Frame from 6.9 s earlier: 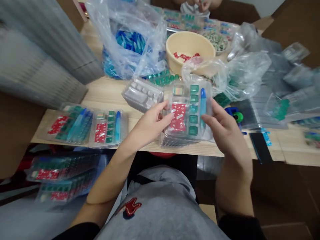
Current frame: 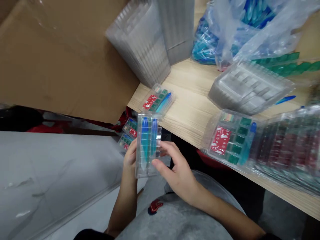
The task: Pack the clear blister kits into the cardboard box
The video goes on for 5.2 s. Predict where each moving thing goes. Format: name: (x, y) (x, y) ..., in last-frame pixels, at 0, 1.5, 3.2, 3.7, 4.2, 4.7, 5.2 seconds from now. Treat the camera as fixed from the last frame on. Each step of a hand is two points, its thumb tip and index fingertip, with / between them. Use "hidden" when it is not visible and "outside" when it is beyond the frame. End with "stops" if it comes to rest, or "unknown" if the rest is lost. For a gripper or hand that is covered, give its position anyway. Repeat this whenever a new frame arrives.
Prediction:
stack of clear blister kits: (290, 147) (290, 147) (290, 147) (290, 147) (290, 147) (248, 140) (209, 129)
stack of clear blister kits: (149, 145) (225, 126) hidden hidden hidden hidden hidden
small stack of clear blister kits: (158, 101) (185, 113) hidden hidden hidden hidden hidden
right hand: (153, 161)/(155, 143) (157, 171)/(239, 133) unknown

